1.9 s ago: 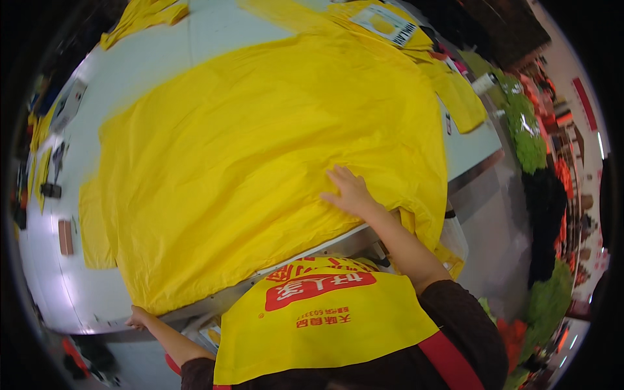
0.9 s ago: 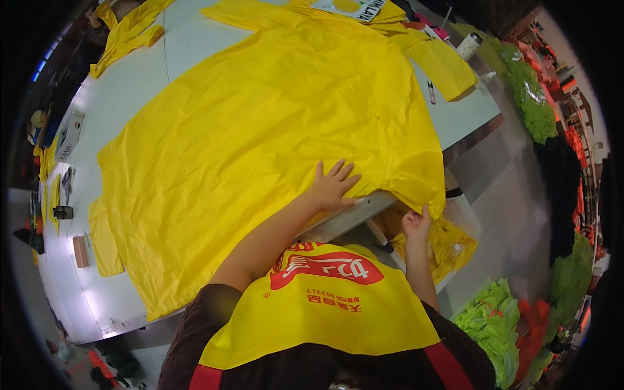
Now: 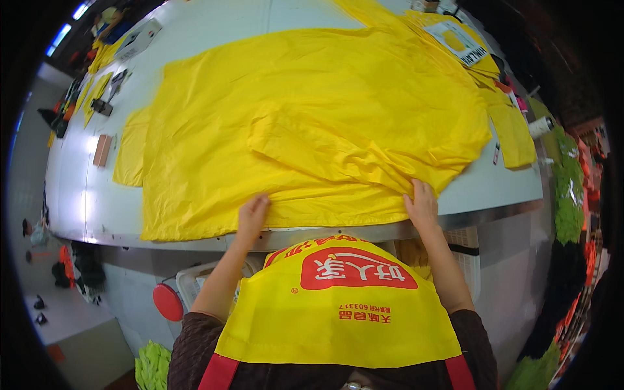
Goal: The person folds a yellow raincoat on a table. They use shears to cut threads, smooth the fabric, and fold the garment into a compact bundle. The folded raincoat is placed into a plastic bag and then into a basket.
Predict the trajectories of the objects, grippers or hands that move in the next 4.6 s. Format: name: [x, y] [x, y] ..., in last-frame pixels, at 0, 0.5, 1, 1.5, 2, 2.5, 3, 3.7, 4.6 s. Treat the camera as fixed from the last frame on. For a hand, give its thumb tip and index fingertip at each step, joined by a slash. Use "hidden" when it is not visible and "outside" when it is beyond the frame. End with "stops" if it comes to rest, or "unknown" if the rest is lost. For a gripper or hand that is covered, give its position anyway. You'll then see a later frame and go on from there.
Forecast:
yellow raincoat: [312, 132] [319, 131] [352, 134] [350, 128] [321, 127] [304, 133] [293, 136] [289, 136] [253, 155]
left hand: [271, 198]/[269, 191] [263, 102]/[257, 104] [231, 200]/[231, 188] [228, 207]/[232, 210] [227, 166]/[234, 171] [245, 170]/[246, 160] [214, 179]/[211, 178] [201, 249]/[196, 230] [140, 202]/[141, 202]
right hand: [406, 197]/[414, 179] [425, 193]/[427, 185] [426, 203]/[425, 192] [472, 134]/[474, 136] [410, 179]/[421, 154] [400, 183]/[409, 155] [396, 189]/[405, 159] [435, 215]/[425, 201] [438, 128]/[434, 125]

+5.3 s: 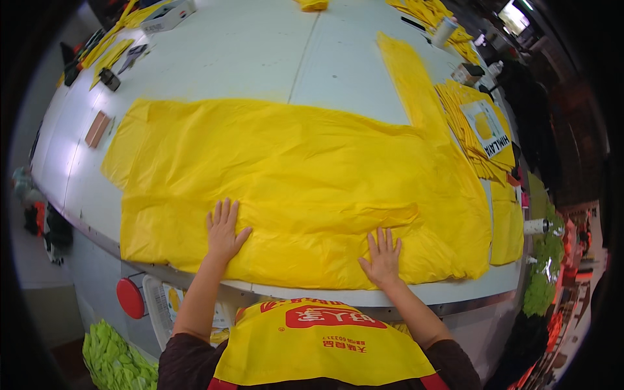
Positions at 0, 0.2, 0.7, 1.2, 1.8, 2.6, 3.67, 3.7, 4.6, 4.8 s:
yellow raincoat: [312, 190] [319, 198] [316, 190] [321, 188] [335, 183] [322, 196] [306, 192] [305, 192] [264, 238] [261, 242]
left hand: [248, 230]/[234, 205] [243, 234]/[229, 210] [399, 171]/[397, 147] [415, 179]/[414, 154] [422, 184]/[417, 157] [267, 182]/[255, 183] [230, 137]/[234, 126] [230, 130]/[235, 117] [180, 249]/[184, 241] [194, 270]/[192, 256]
right hand: [360, 262]/[370, 238] [357, 270]/[365, 248] [452, 156]/[454, 160] [452, 128]/[456, 130] [411, 104]/[411, 102] [455, 181]/[450, 166] [429, 167]/[440, 151] [425, 162]/[433, 144] [415, 280]/[406, 262] [386, 288]/[384, 268]

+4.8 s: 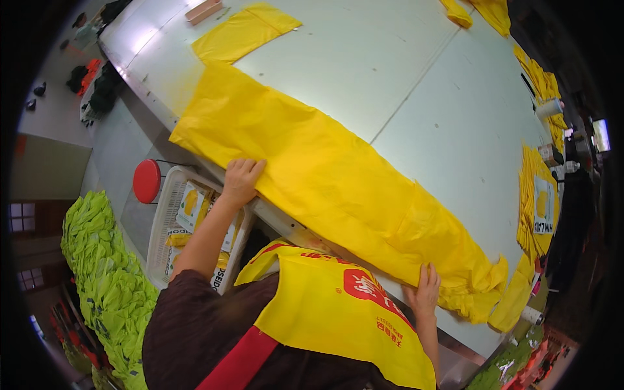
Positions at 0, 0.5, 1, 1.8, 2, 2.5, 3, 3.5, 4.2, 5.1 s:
yellow raincoat: [341, 185] [343, 167] [327, 159] [317, 148] [318, 152] [329, 155] [347, 171] [365, 171] [404, 199] [376, 185]
left hand: [255, 177]/[263, 162] [217, 155]/[218, 150] [225, 96]/[217, 92] [225, 76]/[219, 84] [226, 99]/[220, 101] [222, 117]/[216, 104] [278, 126]/[280, 106] [296, 176]/[300, 163] [276, 166]/[279, 155] [308, 163]/[304, 141]
right hand: [415, 287]/[425, 268] [460, 270]/[464, 250] [427, 224]/[431, 209] [314, 174]/[323, 149] [261, 212]/[256, 187] [257, 97]/[268, 101] [235, 201]/[240, 185] [287, 133]/[289, 116] [273, 130]/[275, 123] [450, 215]/[448, 206]

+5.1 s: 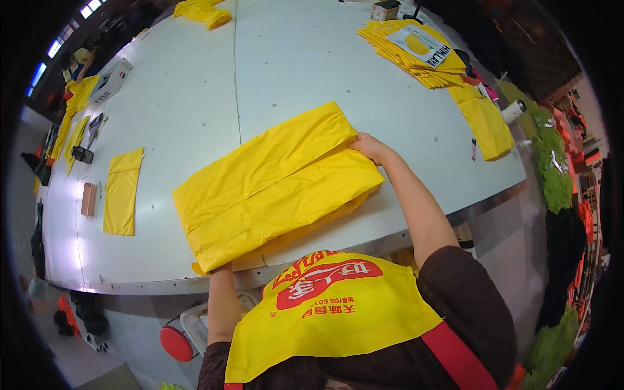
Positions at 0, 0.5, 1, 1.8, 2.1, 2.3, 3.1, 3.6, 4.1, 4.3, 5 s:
yellow raincoat: [278, 190] [274, 187] [272, 189] [275, 198] [268, 203] [275, 204] [276, 207] [276, 207] [285, 195] [280, 198] [327, 172]
right hand: [345, 143]/[340, 139] [356, 137]/[352, 145] [351, 132]/[362, 131] [353, 152]/[359, 148] [312, 154]/[319, 127] [308, 171]/[312, 144] [323, 158]/[328, 137] [279, 186]/[273, 182] [268, 199]/[264, 190] [277, 202]/[271, 196] [316, 204]/[303, 205]

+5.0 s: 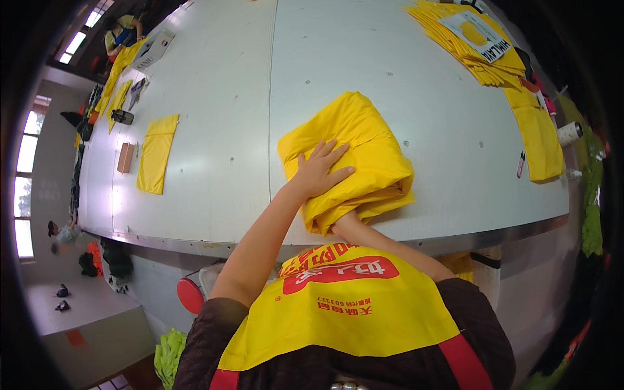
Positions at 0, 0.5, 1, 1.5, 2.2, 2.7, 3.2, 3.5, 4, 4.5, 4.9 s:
yellow raincoat: [349, 161] [342, 165] [310, 174] [304, 189] [310, 195] [298, 196] [400, 186] [436, 186] [427, 190] [401, 197] [327, 215]
yellow plastic packaging bag: [157, 154] [157, 154] [157, 154] [157, 154] [157, 154] [157, 154] [158, 156] [224, 165] [246, 177] [254, 181] [262, 176]
left hand: [351, 174]/[344, 147] [329, 223]/[320, 190] [298, 237]/[278, 215] [292, 224]/[292, 214] [297, 230]/[294, 222] [294, 216]/[304, 196] [179, 159]/[171, 157] [240, 201]/[236, 191] [274, 174]/[263, 170] [271, 177]/[268, 178] [279, 186]/[275, 184]
right hand: [334, 193]/[321, 192] [402, 157]/[410, 146] [355, 181]/[345, 181] [342, 186]/[345, 178] [302, 166]/[316, 171] [303, 221]/[299, 188] [402, 186]/[406, 166] [437, 183]/[441, 169] [430, 190]/[428, 167] [405, 195]/[399, 171] [341, 215]/[324, 197]

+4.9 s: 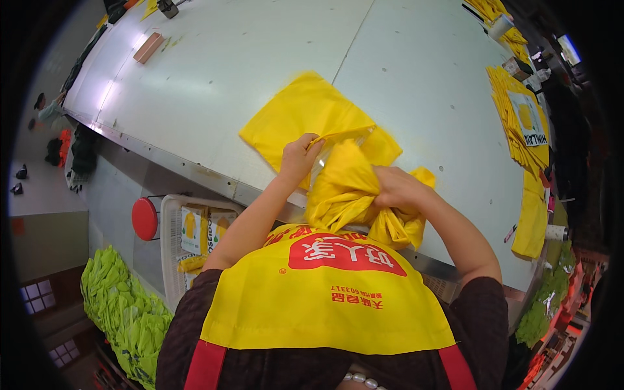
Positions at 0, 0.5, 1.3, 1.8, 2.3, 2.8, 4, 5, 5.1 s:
yellow raincoat: [361, 195] [372, 188] [379, 195] [368, 202] [372, 191] [378, 161] [393, 158] hidden hidden
yellow plastic packaging bag: [314, 127] [327, 111] [392, 94] [383, 137] [387, 131] [380, 124] [387, 115] [367, 119] [368, 116]
left hand: [323, 145]/[318, 141] [318, 161]/[323, 151] [337, 154]/[332, 135] [325, 206]/[322, 191] [329, 185]/[324, 177] [386, 198]/[379, 215] [387, 132]/[375, 133] [392, 172]/[378, 169] [392, 172]/[378, 168]
right hand: [376, 201]/[365, 177] [376, 181]/[375, 155] [391, 162]/[389, 134] [400, 154]/[397, 141] [399, 144]/[397, 132] [389, 113]/[392, 102] [388, 166]/[398, 154] unknown

